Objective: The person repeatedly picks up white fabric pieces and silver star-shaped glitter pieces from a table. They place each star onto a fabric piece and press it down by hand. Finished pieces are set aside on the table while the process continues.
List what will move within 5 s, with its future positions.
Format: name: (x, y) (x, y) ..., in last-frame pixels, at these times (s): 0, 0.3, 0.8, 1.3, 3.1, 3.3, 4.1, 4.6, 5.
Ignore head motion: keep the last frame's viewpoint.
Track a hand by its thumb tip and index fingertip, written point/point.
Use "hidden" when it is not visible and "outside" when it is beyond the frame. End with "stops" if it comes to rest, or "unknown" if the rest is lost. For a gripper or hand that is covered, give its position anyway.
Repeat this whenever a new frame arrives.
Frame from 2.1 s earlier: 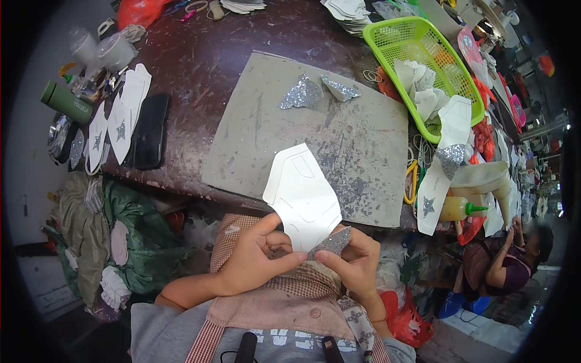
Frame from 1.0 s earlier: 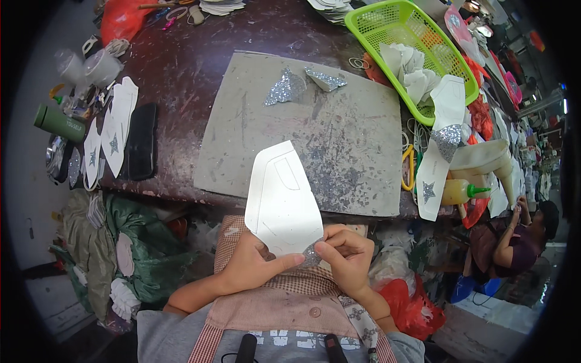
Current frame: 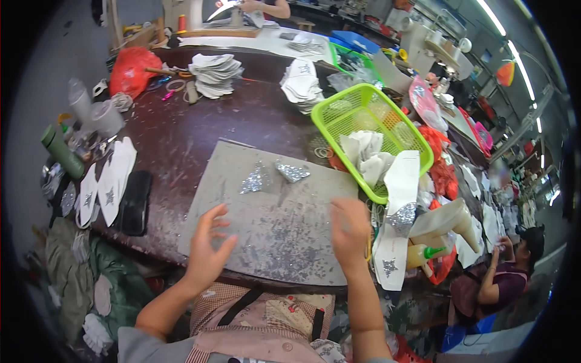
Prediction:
silver glitter patch: (292, 172) (294, 169) (261, 250) (270, 254) (299, 238) (300, 237) (296, 295) (284, 299) (278, 302)
white fabric panel with star: (111, 191) (111, 191) (111, 191) (111, 191) (104, 171) (187, 187) (181, 199) stops
plain white fabric panel: hidden hidden hidden hidden (96, 175) (96, 175) (184, 215) (231, 237) (223, 259)
left hand: (234, 241)/(223, 206) (271, 255)/(266, 223) (261, 254)/(265, 238) (260, 259)/(262, 256) (101, 185)/(100, 187) (185, 207)/(179, 194) (166, 204)/(183, 188) (273, 266)/(278, 254) (273, 290)/(271, 284)
right hand: (332, 212)/(338, 201) (289, 183)/(292, 176) (269, 264)/(276, 255) (282, 266)/(281, 269) (312, 231)/(307, 228) (311, 231)/(307, 226) (312, 286)/(310, 279) (299, 295)/(292, 286) (285, 297)/(282, 281)

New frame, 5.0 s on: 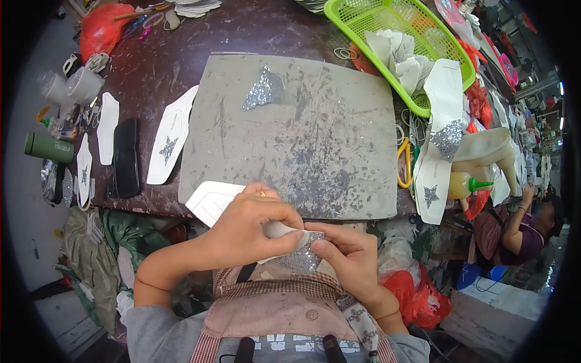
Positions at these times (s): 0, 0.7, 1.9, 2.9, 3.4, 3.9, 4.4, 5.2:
silver glitter patch: (304, 254) (297, 265) (271, 259) (276, 262) (277, 271) (214, 241) (230, 247) (167, 258)
plain white fabric panel: (227, 207) (224, 214) (261, 194) (276, 196) (232, 231) (185, 258) hidden hidden
left hand: (297, 239)/(294, 231) (293, 247)/(291, 242) (265, 252)/(264, 253) (273, 252)/(274, 261) (257, 287)/(255, 281) (217, 259)/(201, 220) (213, 265)/(214, 257) (156, 267)/(153, 258)
right hand: (313, 245)/(308, 222) (310, 249)/(302, 235) (291, 261)/(287, 257) (286, 260)/(278, 254) (291, 264)/(290, 249) (233, 167)/(236, 160) (117, 116)/(127, 103) (79, 150)/(72, 156)

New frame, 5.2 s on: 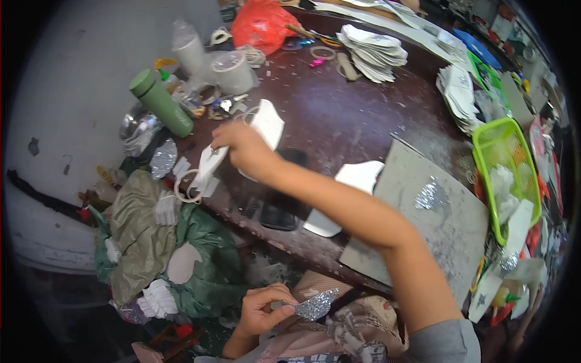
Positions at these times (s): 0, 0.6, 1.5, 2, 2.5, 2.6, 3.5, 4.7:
silver glitter patch: (314, 306) (388, 325) (400, 339) (398, 343) (408, 342) (431, 327) (415, 331) (400, 332)
white fabric panel with star: (211, 163) (446, 272) (444, 315) (439, 317) (448, 322) (461, 300) (413, 293) (411, 294)
left hand: (295, 310)/(295, 302) (386, 320)/(387, 315) (406, 335)/(407, 316) (400, 339)/(397, 332) (414, 334)/(414, 326) (429, 318)/(430, 307) (396, 336)/(396, 317) (404, 330)/(403, 305)
right hand: (229, 147)/(215, 146) (458, 270)/(454, 254) (418, 326)/(420, 321) (414, 331)/(415, 327) (427, 331)/(430, 323) (463, 302)/(473, 291) (414, 335)/(420, 328) (402, 334)/(408, 329)

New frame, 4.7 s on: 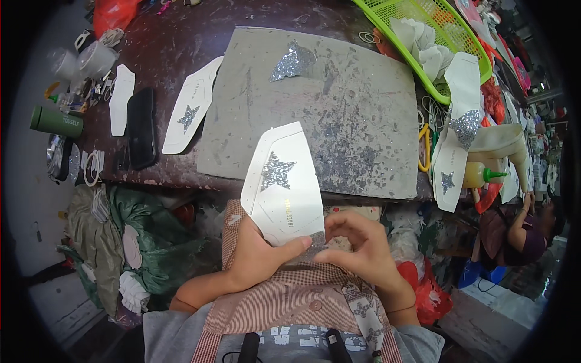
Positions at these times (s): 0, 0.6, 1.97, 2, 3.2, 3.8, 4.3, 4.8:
silver glitter patch: (314, 245) (460, 197) (467, 131) stops
silver glitter patch: (293, 63) (293, 63) (302, 128) (300, 126) (349, 130) (343, 199) (323, 224) (320, 226)
white fabric panel with star: (283, 186) (431, 91) (468, 84) stops
plain white fabric panel: (122, 100) (122, 100) (122, 100) (122, 100) (119, 99) (164, 119) (241, 169) (236, 174)
left hand: (311, 242)/(298, 206) (469, 210)/(456, 131) (283, 136)/(292, 135) (283, 138)/(293, 137) (138, 67)/(117, 68) (247, 119)/(246, 112) (310, 207)/(315, 200) (311, 212)/(313, 203)
right hand: (314, 248)/(323, 239) (446, 227)/(455, 213) (316, 139)/(316, 132) (318, 138)/(316, 132) (368, 119)/(362, 105) (373, 183)/(365, 176) (329, 216)/(324, 188) (327, 216)/(320, 192)

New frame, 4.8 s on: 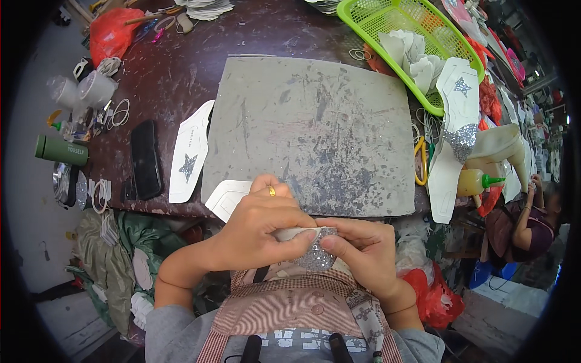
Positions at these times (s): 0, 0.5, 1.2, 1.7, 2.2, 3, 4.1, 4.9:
silver glitter patch: (317, 251) (303, 244) (288, 256) (288, 259) (291, 263) hidden (283, 255) (308, 289)
white fabric panel with star: (190, 153) (190, 153) (190, 153) (190, 153) (190, 153) (190, 153) (365, 172) (342, 279)
plain white fabric panel: (238, 205) (273, 174) (282, 191) (286, 194) (287, 201) (199, 271) hidden hidden
left hand: (308, 239)/(310, 230) (276, 229)/(262, 219) (285, 256)/(286, 253) (285, 253)/(284, 262) (287, 255)/(285, 269) (288, 325)/(294, 291) (258, 255)/(261, 244) (297, 285)/(303, 256)
right hand: (324, 241)/(316, 219) (329, 232)/(325, 222) (309, 255)/(305, 251) (295, 255)/(293, 246) (299, 260)/(294, 251) (300, 327)/(289, 308) (368, 136)/(363, 125) (321, 279)/(323, 272)

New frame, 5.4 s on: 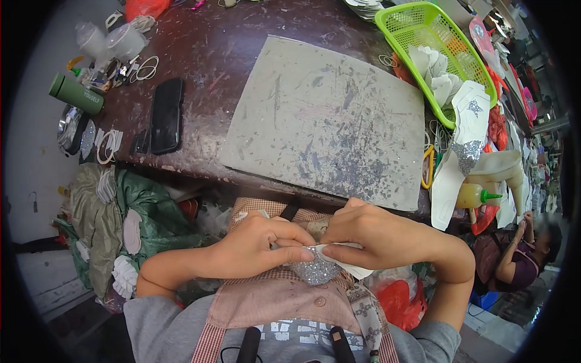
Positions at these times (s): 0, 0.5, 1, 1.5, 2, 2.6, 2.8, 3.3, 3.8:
silver glitter patch: (315, 266) (351, 203) (331, 231) (330, 230) (325, 236) (306, 239) (299, 240) (428, 225) (471, 145)
white fabric panel with star: (350, 260) (357, 106) (299, 172) (304, 177) (297, 186) (275, 168) (278, 164) (439, 144) (479, 113)
left hand: (308, 260)/(311, 248) (316, 203)/(319, 191) (301, 235)/(296, 200) (305, 240)/(302, 206) (314, 236)/(311, 209) (297, 219)/(295, 193) (301, 221)/(297, 192) (438, 180)/(434, 152) (465, 137)/(457, 144)
right hand: (332, 256)/(332, 251) (431, 173)/(438, 144) (316, 243)/(320, 228) (322, 237)/(323, 225) (314, 244)/(312, 236) (310, 217)/(314, 219) (308, 228)/(310, 219) (422, 230)/(425, 224) (471, 139)/(476, 136)

